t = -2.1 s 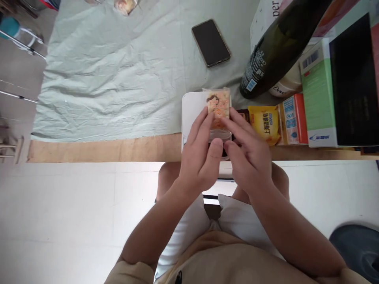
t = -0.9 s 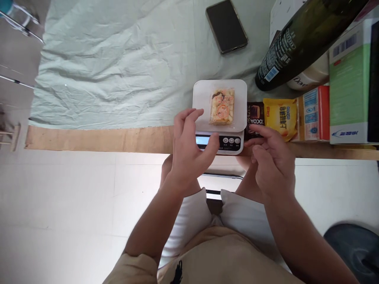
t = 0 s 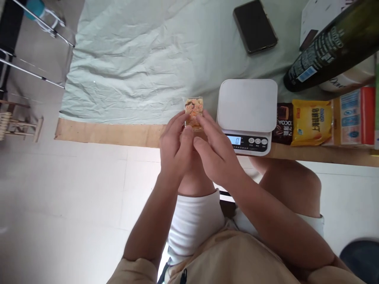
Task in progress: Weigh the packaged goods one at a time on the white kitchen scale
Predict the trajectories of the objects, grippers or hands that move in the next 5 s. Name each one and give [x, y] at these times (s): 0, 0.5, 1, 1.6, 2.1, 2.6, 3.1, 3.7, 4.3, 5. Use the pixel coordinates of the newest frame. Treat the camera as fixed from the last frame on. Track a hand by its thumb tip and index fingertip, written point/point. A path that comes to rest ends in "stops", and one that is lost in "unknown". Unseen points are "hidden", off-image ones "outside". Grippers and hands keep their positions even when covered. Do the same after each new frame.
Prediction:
clear-wrapped yellow pastry snack: [194, 113] [204, 114] [204, 114] [204, 114] [204, 114] [204, 114] [204, 114] [204, 114] hidden hidden
brown cocoa biscuit packet: [284, 123] [284, 123] [284, 123] [284, 163] [257, 101] [249, 110] [249, 110] [248, 110] [204, 112] [203, 113]
left hand: [188, 125]/[193, 114] [207, 143]/[214, 127] [283, 175]/[279, 182] [284, 176]/[275, 184] [253, 118]/[250, 111] [216, 115]/[221, 128] [211, 147]/[209, 165] [252, 113]/[242, 109] [199, 128]/[199, 111] [302, 171]/[305, 144]
right hand: [190, 135]/[188, 112] [283, 151]/[285, 130] [275, 157]/[274, 132] [289, 172]/[289, 163] [261, 111]/[260, 102] [305, 128]/[282, 118] [299, 149]/[282, 141] [261, 134]/[252, 109] [219, 140]/[204, 114] [290, 157]/[301, 132]

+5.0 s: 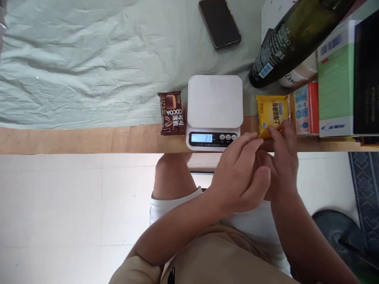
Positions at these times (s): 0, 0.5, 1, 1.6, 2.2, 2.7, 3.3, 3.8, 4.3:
yellow soap packet: [273, 114] [275, 122] [277, 130] [213, 98] [216, 108] [216, 108] [212, 90] [102, 127] hidden
left hand: [263, 167]/[265, 140] [291, 155]/[274, 129] [301, 166]/[274, 133] [219, 110]/[221, 95] [177, 165]/[192, 138] [220, 113]/[222, 105] [230, 103]/[233, 110] [60, 144]/[107, 127] unknown
right hand: [259, 152]/[265, 127] [264, 161]/[266, 139] unknown

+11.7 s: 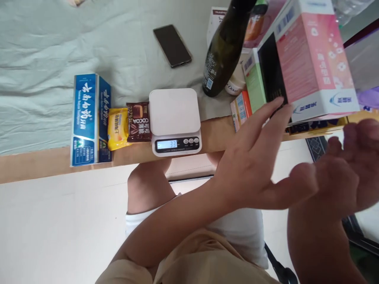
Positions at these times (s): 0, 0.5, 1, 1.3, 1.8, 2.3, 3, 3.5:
pink toothpaste box: [314, 63] [218, 88] [162, 103] [162, 108] [167, 107] [167, 107] [125, 108] [49, 128]

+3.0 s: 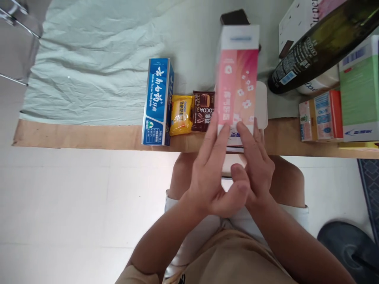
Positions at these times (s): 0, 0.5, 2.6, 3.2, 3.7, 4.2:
pink toothpaste box: [237, 87] [142, 101] [154, 99] stops
black and silver R&O toothpaste box: hidden hidden [301, 93] [253, 95] stops
left hand: [241, 192]/[229, 123] [130, 165]/[132, 126] [313, 222]/[288, 157] [249, 158]/[250, 123] [202, 168]/[208, 142] [223, 163]/[224, 128]
right hand: [226, 166]/[231, 123] [134, 160]/[141, 125] [293, 190]/[312, 172] [253, 154]/[253, 130] [280, 169]/[296, 146] unknown

